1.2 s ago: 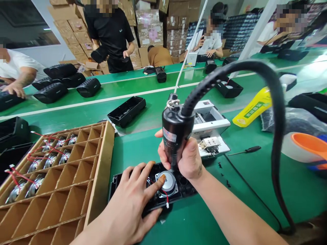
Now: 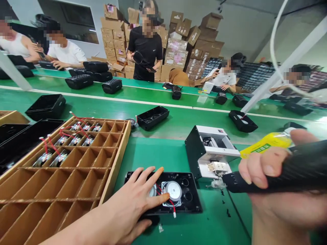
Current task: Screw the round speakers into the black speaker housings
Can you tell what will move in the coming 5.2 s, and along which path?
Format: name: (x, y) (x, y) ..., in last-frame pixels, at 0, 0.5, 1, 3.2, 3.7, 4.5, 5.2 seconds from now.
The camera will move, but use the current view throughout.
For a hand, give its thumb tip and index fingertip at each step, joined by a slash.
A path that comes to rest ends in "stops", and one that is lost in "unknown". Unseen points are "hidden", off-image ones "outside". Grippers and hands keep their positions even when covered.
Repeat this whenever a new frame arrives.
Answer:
black electric screwdriver: (242, 144) (194, 143) (185, 143) (291, 150) (255, 147) (196, 143) (188, 140)
left hand: (142, 219)/(171, 197) (149, 223)/(171, 196) (149, 225)/(170, 195) (141, 216)/(150, 184) (146, 221)/(156, 197) (143, 224)/(157, 198) (145, 220)/(158, 197)

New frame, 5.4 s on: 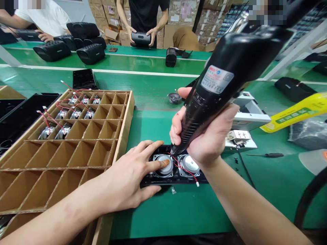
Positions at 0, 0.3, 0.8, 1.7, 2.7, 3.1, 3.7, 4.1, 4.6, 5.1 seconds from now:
black electric screwdriver: (215, 85) (204, 93) (192, 106) (216, 94) (255, 90) (232, 101) (222, 106) (267, 91) (234, 106) (222, 110)
left hand: (155, 185)/(169, 165) (156, 184)/(169, 164) (158, 183)/(170, 164) (162, 169)/(167, 161) (163, 176)/(166, 160) (164, 176)/(168, 158) (164, 177)/(167, 159) (164, 177)/(169, 158) (164, 178)/(166, 160) (163, 177)/(165, 161)
right hand: (243, 100)/(177, 93) (228, 105)/(174, 98) (220, 117)/(168, 111) (244, 92)/(194, 81) unknown

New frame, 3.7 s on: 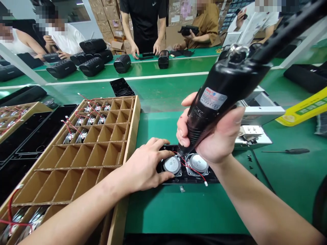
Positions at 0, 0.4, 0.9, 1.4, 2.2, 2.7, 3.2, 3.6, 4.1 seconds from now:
black electric screwdriver: (215, 103) (252, 86) (224, 103) (213, 107) (213, 105) (233, 95) hidden outside hidden
left hand: (172, 175)/(174, 158) (172, 175)/(175, 157) (172, 176)/(173, 159) (171, 176)/(172, 160) (171, 176)/(173, 161) (171, 176)/(172, 160) (172, 175)/(174, 157) (177, 157)/(179, 154) (175, 160)/(177, 158)

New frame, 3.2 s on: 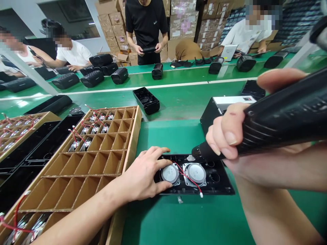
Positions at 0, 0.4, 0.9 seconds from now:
black electric screwdriver: (273, 121) (298, 124) outside
left hand: (170, 185)/(173, 166) (175, 167)/(177, 164) (173, 169)/(176, 167)

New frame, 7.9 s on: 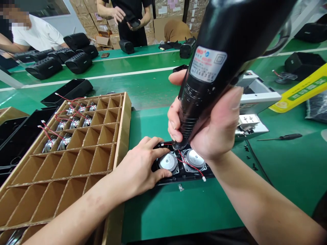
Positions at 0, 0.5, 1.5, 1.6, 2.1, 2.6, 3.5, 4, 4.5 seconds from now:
black electric screwdriver: (205, 73) (205, 72) (193, 95) (187, 97) hidden hidden hidden hidden hidden
left hand: (170, 172)/(170, 154) (169, 172)/(170, 154) (167, 173)/(169, 157) (167, 173)/(170, 156) (151, 181)/(165, 161) (150, 189)/(164, 164) (146, 184)/(165, 168) (145, 187)/(163, 168) (146, 194)/(164, 168)

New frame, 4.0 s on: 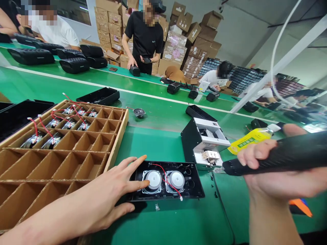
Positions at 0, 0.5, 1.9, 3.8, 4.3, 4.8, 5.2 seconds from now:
black electric screwdriver: (281, 157) (180, 132) (157, 132) hidden hidden (316, 163) (301, 137)
empty black speaker housing: (98, 96) (98, 96) (98, 96) (131, 98) (155, 108) (140, 126) (140, 129)
left hand: (128, 201)/(149, 184) (127, 209)/(149, 184) (129, 205)/(149, 183) (137, 109)/(133, 106) (153, 122)/(148, 121) (147, 144)/(140, 141) (149, 145)/(140, 144)
right hand: outside/(285, 126) (225, 103)/(179, 96) (168, 138)/(146, 130) unknown

